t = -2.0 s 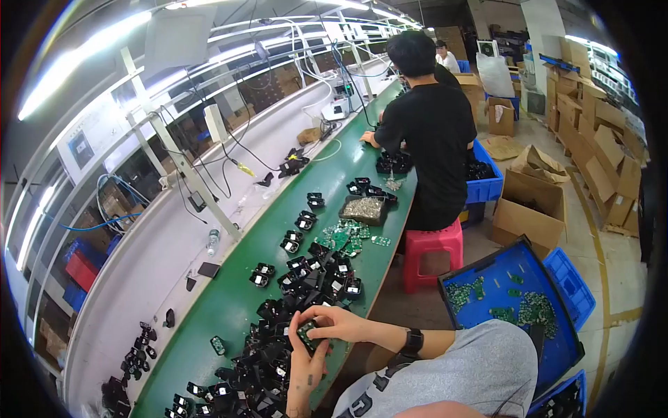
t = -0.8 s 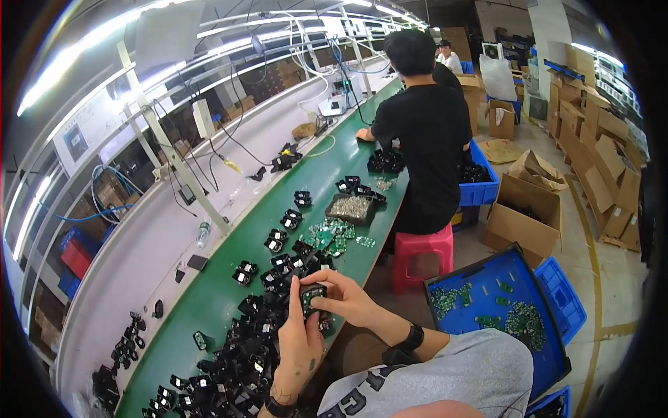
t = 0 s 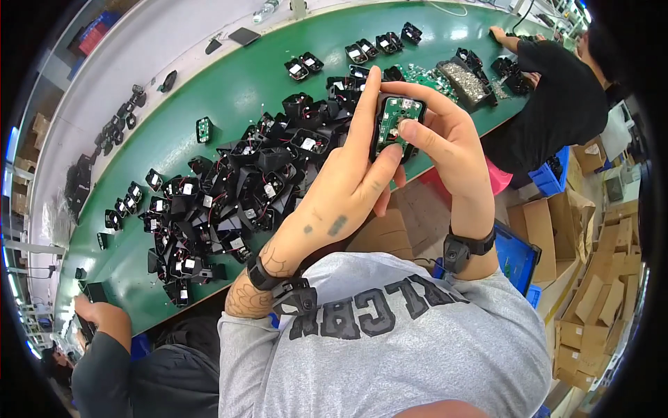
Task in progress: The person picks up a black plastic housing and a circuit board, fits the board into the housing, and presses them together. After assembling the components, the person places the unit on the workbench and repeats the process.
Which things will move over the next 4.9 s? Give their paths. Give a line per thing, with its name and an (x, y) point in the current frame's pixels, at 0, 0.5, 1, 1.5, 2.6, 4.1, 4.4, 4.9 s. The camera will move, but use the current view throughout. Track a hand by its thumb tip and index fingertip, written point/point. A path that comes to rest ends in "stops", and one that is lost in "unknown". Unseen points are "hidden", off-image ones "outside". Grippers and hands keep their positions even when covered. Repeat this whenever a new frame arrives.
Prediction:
black housing with green circuit board: (398, 125) (342, 109) (309, 103) (303, 104) (233, 88) (210, 114) stops
black plastic housing: (113, 220) (113, 220) (113, 220) (113, 220) (113, 220) (106, 222) (102, 227) (128, 216)
green circuit board: hidden hidden hidden hidden hidden (468, 138) (452, 139) (403, 143)
left hand: (392, 153)/(364, 83) (357, 143)/(324, 82) (327, 128)/(299, 87) (322, 128)/(300, 90) (237, 92)/(237, 86) (109, 221)/(105, 224) (107, 227)/(106, 232) (51, 184)/(51, 174)
right hand: (404, 125)/(386, 88) (353, 113)/(339, 85) (323, 106)/(312, 84) (318, 108)/(309, 84) (465, 125)/(468, 121) (462, 136)/(471, 136) (455, 134)/(469, 133) (478, 91)/(481, 74)

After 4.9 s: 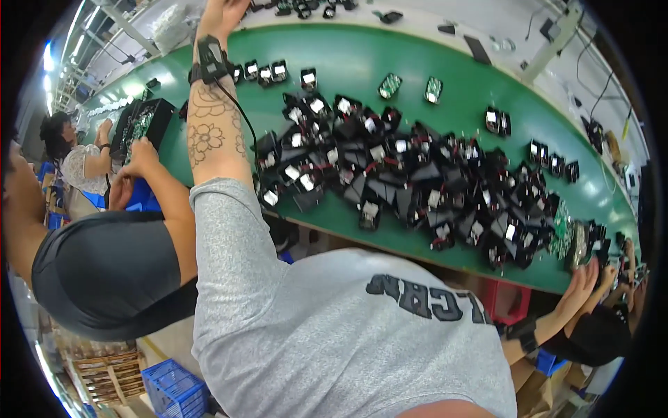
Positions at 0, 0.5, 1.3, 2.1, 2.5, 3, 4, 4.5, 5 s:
black plastic housing: (277, 83) (479, 196) (488, 182) (501, 179) (503, 182) (501, 186) (506, 195) (515, 209) (520, 216)
green circuit board: (528, 257) (498, 216) (482, 186) (489, 182) (493, 192) (495, 196) (498, 207) (504, 213) (499, 217)
left hand: outside (481, 228)/(469, 162) (481, 205)/(476, 164) (482, 200)/(483, 160) (478, 201)/(495, 169) (474, 208)/(500, 173) (476, 211)/(505, 189) (488, 223)/(510, 192) (489, 230)/(496, 193)
right hand: (584, 269)/(593, 259) (496, 249)/(508, 200) (476, 218)/(491, 192) (498, 203)/(491, 198) (490, 205)/(481, 204) (490, 208)/(482, 209) (486, 216)/(498, 208) (497, 222)/(510, 225) (490, 241)/(507, 221)

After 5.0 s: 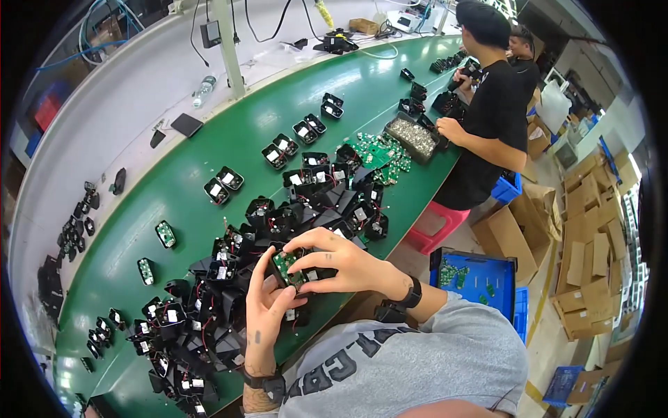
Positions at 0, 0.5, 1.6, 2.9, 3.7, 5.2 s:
black plastic housing: (284, 269) (286, 263) (277, 269) (276, 270) (286, 273) (199, 219)
green circuit board: (289, 269) (289, 263) (293, 264) (282, 267) (287, 272) (199, 219)
left hand: (292, 289)/(270, 250) (287, 285)/(263, 243) (287, 292)/(254, 250) (258, 283)/(253, 247) (284, 293)/(250, 250) (201, 226)/(186, 217)
right hand: (306, 289)/(293, 269) (301, 287)/(280, 258) (289, 256)/(278, 244) (290, 293)/(276, 272) (283, 276)/(268, 243) (394, 170)/(404, 160)

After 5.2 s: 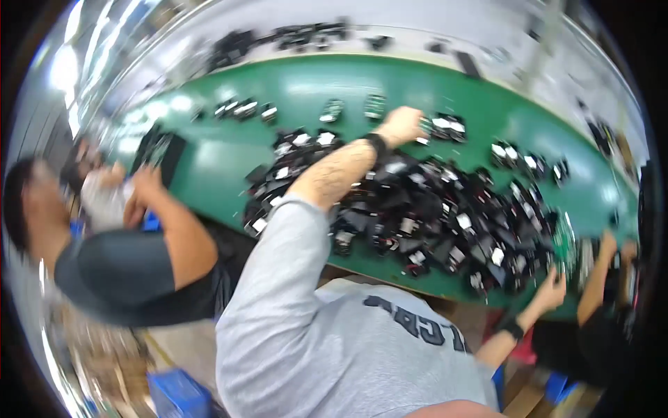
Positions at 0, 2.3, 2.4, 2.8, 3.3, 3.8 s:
black plastic housing: (222, 110) (397, 168) (407, 183) (441, 203) (442, 195) hidden
left hand: (424, 136)/(418, 118) (397, 171)/(410, 135) (407, 181)/(416, 142) (441, 223)/(442, 170) (445, 224)/(448, 171) unknown
right hand: (556, 268)/(565, 272) (464, 271)/(460, 205) (462, 267)/(459, 205) (459, 259)/(459, 207) (458, 253)/(451, 206) (458, 248)/(450, 207)

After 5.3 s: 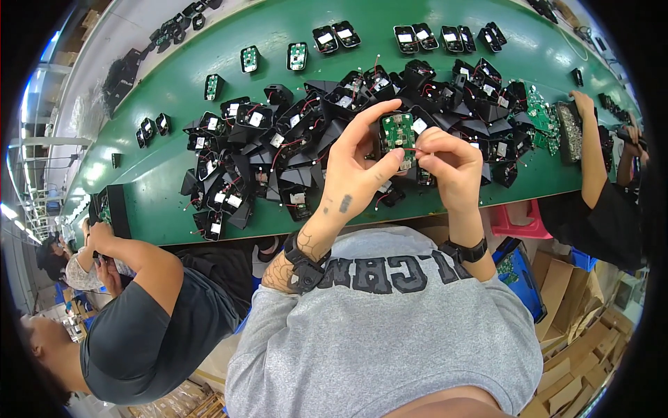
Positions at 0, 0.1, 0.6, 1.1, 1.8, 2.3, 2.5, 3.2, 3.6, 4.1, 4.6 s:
black plastic housing: (388, 134) (390, 133) (388, 129) (380, 128) (374, 133) (379, 140) (376, 142) (384, 151) (388, 160) (389, 150) (396, 154)
green circuit board: (399, 136) (400, 135) (399, 126) (397, 129) (398, 127) (400, 136) (400, 139) (392, 151) (407, 165) (394, 153) (396, 153)
left hand: (403, 154)/(395, 104) (404, 153)/(395, 102) (397, 148)/(393, 101) (391, 147)/(391, 104) (388, 150)/(399, 111) (388, 159)/(404, 123) (387, 158)/(400, 121) (398, 168)/(386, 111) (394, 173)/(399, 124) (387, 153)/(389, 101) (401, 171)/(392, 105)
right hand: (419, 166)/(421, 152) (423, 159)/(423, 143) (415, 149)/(416, 129) (407, 150)/(410, 137) (403, 151)/(409, 144) (409, 156)/(413, 150) (404, 155)/(406, 150) (410, 185)/(404, 145) (417, 188)/(421, 141) (408, 176)/(400, 140) (408, 173)/(404, 126)

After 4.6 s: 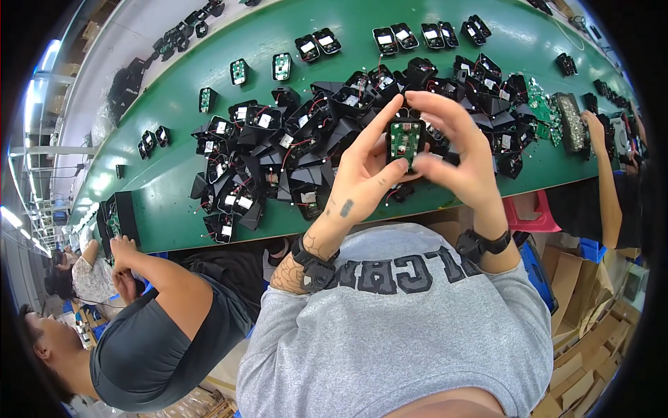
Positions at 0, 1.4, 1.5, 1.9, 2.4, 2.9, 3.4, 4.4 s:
black plastic housing: (405, 144) (222, 74) (223, 71) (237, 72) stops
green circuit board: (405, 143) (221, 73) (223, 71) (237, 72) stops
black plastic housing: (143, 150) (143, 150) (143, 150) (143, 150) (143, 150) (147, 157) (116, 73) (399, 126)
green circuit board: hidden hidden hidden (549, 168) (554, 171) (559, 160) (568, 135) (444, 132)
left hand: (410, 163)/(397, 100) (226, 75)/(217, 65) (232, 74)/(223, 63) (246, 60)/(238, 50) (137, 163)/(140, 165) (143, 162)/(143, 164) (114, 86)/(122, 64) (428, 157)/(408, 99)
right hand: (417, 164)/(410, 118) (559, 123)/(561, 117) (567, 128)/(570, 122) (558, 168)/(558, 163) (550, 162)/(554, 163) (558, 173)/(563, 173) (585, 148)/(569, 98) (453, 174)/(449, 111)

